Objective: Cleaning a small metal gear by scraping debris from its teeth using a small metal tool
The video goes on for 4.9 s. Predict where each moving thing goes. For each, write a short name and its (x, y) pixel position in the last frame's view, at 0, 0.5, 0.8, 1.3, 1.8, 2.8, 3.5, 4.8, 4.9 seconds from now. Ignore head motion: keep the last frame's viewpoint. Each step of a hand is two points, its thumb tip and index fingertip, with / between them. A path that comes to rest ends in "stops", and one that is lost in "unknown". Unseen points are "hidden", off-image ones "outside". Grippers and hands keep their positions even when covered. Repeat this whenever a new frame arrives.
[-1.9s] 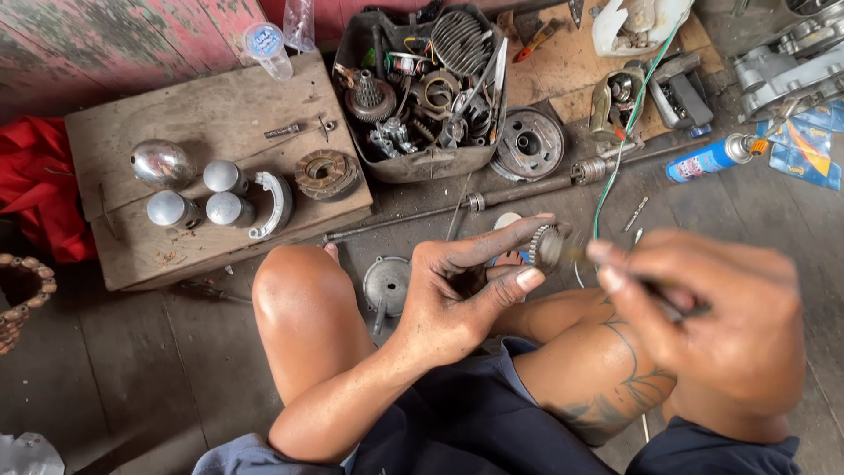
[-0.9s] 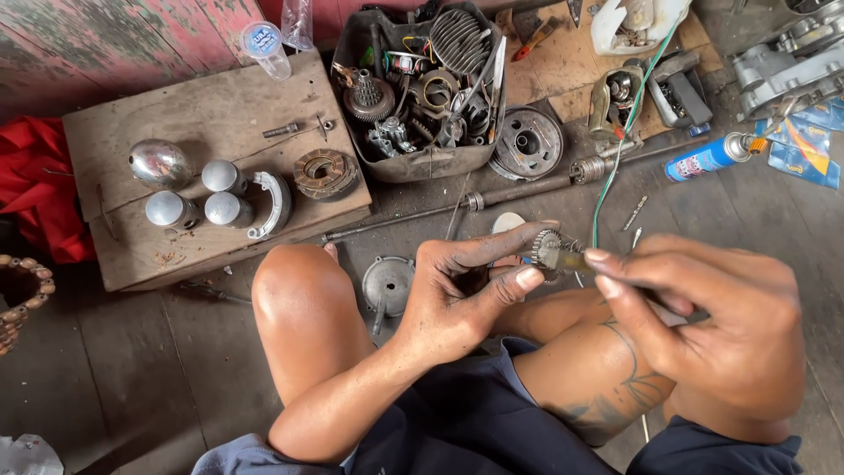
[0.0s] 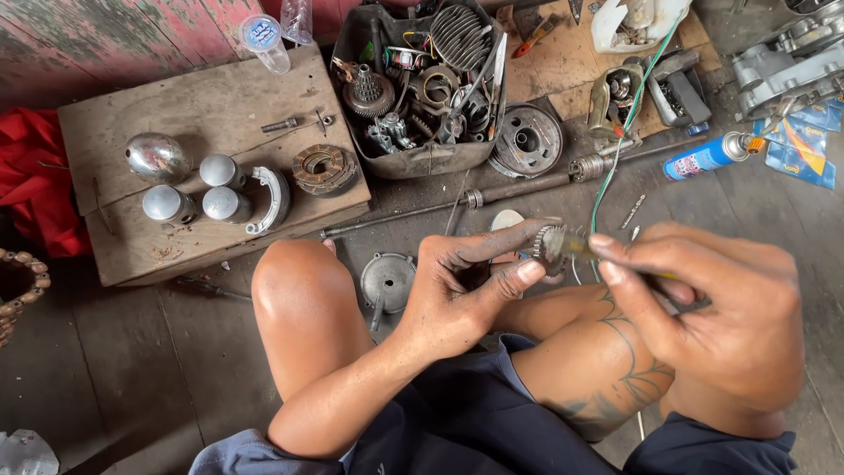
small yellow-handled brush: (628, 264) (626, 262) (629, 261) (629, 264) (620, 259) (610, 258) (621, 269) (624, 258) (627, 275)
left hand: (541, 267)/(553, 222) (542, 268)/(553, 221) (542, 272)/(554, 224) (543, 271)/(554, 223) (541, 264)/(551, 214) (542, 269)/(543, 204) (551, 277)/(554, 216) (549, 278)/(552, 219) (553, 282)/(560, 221)
right hand: (607, 257)/(601, 248) (605, 257)/(601, 250) (612, 252)/(606, 249) (611, 252)/(601, 254) (605, 250)/(596, 246) (593, 249)/(583, 245) (603, 254)/(592, 248) (603, 252)/(592, 247) (604, 270)/(595, 257)

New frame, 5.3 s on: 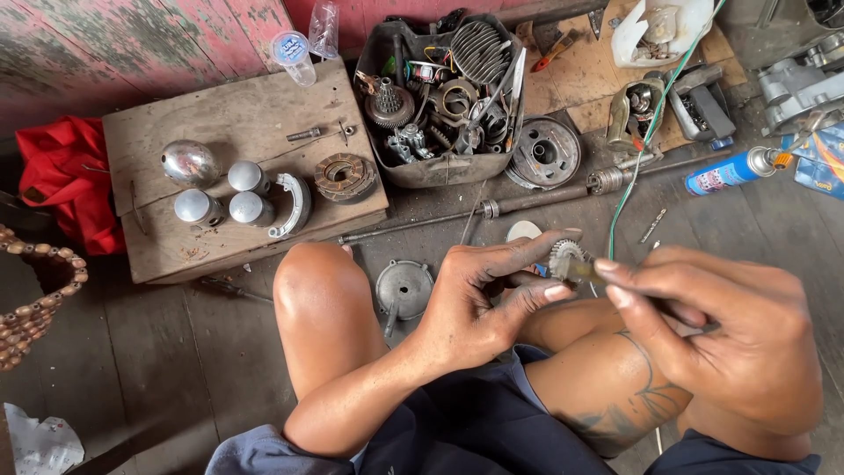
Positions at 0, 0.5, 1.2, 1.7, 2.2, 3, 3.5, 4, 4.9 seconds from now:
small yellow-handled brush: (636, 292) (638, 267) (636, 278) (640, 270) (636, 277) (634, 278) (632, 286) (632, 263) (627, 279)
left hand: (569, 289)/(577, 232) (563, 291)/(569, 234) (566, 288)/(571, 236) (566, 287)/(573, 236) (560, 284)/(568, 231) (567, 289)/(572, 232) (560, 284)/(578, 258) (554, 275)/(580, 278) (551, 274)/(578, 278)
right hand: (616, 287)/(606, 272) (623, 258)/(612, 253) (619, 272)/(605, 261) (621, 265)/(612, 259) (613, 271)/(603, 263) (613, 266)/(602, 258) (608, 279)/(601, 275) (619, 259)/(603, 248) (610, 271)/(607, 275)

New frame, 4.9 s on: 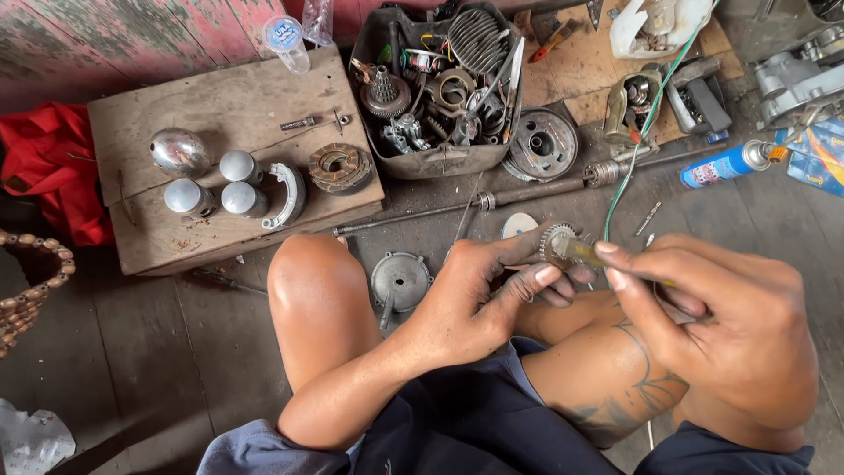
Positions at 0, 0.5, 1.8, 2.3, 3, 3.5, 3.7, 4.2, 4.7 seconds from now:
small metal gear: (558, 245) (557, 244) (560, 271) (572, 314) (550, 257) (547, 259) stops
small yellow-handled brush: (633, 272) (638, 261) (634, 298) (732, 288) (641, 287) stops
left hand: (556, 266)/(583, 271) (557, 264)/(581, 262) (559, 292)/(562, 311) (568, 354)/(608, 304) (558, 285)/(552, 230) (552, 284)/(550, 236) (554, 289)/(552, 235) (557, 291)/(554, 242) (549, 287)/(553, 244)
right hand: (615, 264)/(613, 268) (621, 253)/(615, 250) (611, 299)/(603, 285) (719, 301)/(719, 260) (628, 284)/(619, 266) (613, 289)/(611, 274) (612, 287)/(610, 272) (617, 282)/(617, 278) (630, 284)/(616, 271)

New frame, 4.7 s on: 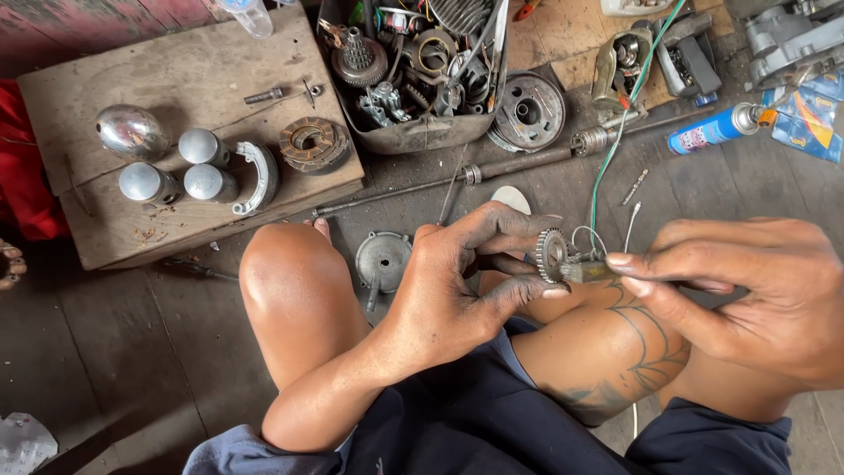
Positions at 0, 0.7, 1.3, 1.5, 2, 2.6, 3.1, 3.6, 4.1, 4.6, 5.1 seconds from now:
left hand: (548, 282)/(552, 233) (551, 282)/(561, 244) (558, 297)/(550, 261) (562, 300)/(549, 265) (559, 300)/(556, 255) (561, 295)/(566, 255) (563, 299)/(557, 250) (555, 286)/(566, 233) (549, 284)/(564, 239) (564, 296)/(569, 247) (558, 292)/(563, 249)
right hand: (633, 274)/(619, 260) (632, 280)/(621, 271) (631, 292)/(623, 283) (631, 292)/(620, 279) (636, 285)/(622, 275) (638, 294)/(629, 282) (642, 278)/(629, 260) (638, 277)/(627, 265) (627, 290)/(620, 278) (633, 293)/(629, 280) (632, 295)/(632, 284)

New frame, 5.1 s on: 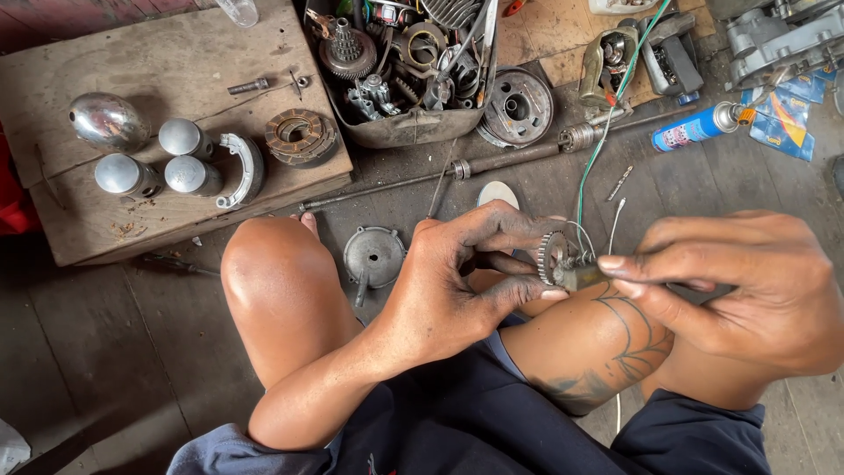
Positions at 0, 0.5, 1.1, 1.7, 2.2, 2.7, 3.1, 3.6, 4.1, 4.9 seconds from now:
small metal gear: (551, 259) (550, 260) (555, 261) (557, 253) (612, 252) (561, 239) (548, 239) (542, 232) (547, 235) (546, 241)
small yellow-handled brush: (636, 277) (635, 278) (639, 273) (647, 264) (719, 267) (652, 246) (645, 242) (641, 243) (638, 261) (636, 262)
left hand: (551, 283)/(555, 239) (553, 286)/(561, 230) (560, 287)/(556, 255) (566, 291)/(563, 230) (609, 290)/(621, 226) (562, 279)/(565, 211) (553, 269)/(558, 211) (528, 258)/(546, 196) (522, 262)/(549, 199) (547, 269)/(549, 210)
right hand: (623, 285)/(622, 274) (623, 285)/(626, 279) (626, 279)/(621, 266) (645, 263)/(632, 255) (700, 270)/(691, 250) (641, 239)/(636, 229) (623, 236)/(630, 232) (625, 237)/(627, 223) (614, 261)/(619, 257) (613, 258)/(618, 254)

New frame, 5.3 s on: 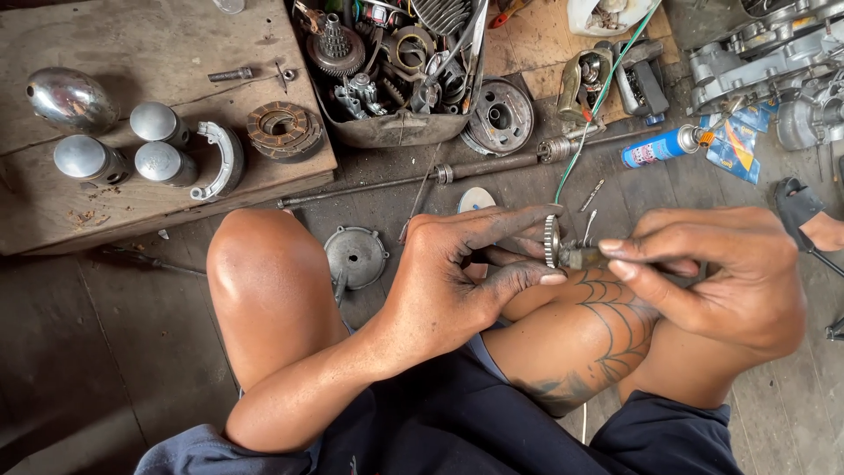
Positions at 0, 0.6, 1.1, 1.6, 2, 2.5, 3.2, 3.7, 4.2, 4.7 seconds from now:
small yellow-handled brush: (630, 263) (629, 255) (634, 246) (630, 248) (628, 247) (627, 247) (627, 244) (629, 254) (632, 258) (633, 249)
right hand: (615, 260)/(616, 253) (615, 255)/(616, 248) (619, 257)/(616, 238) (613, 261)/(609, 250) (614, 260)/(609, 247) (613, 261)/(608, 239) (612, 259)/(614, 254) (611, 268)/(615, 263) (615, 273)/(622, 273) (620, 264)/(619, 256)

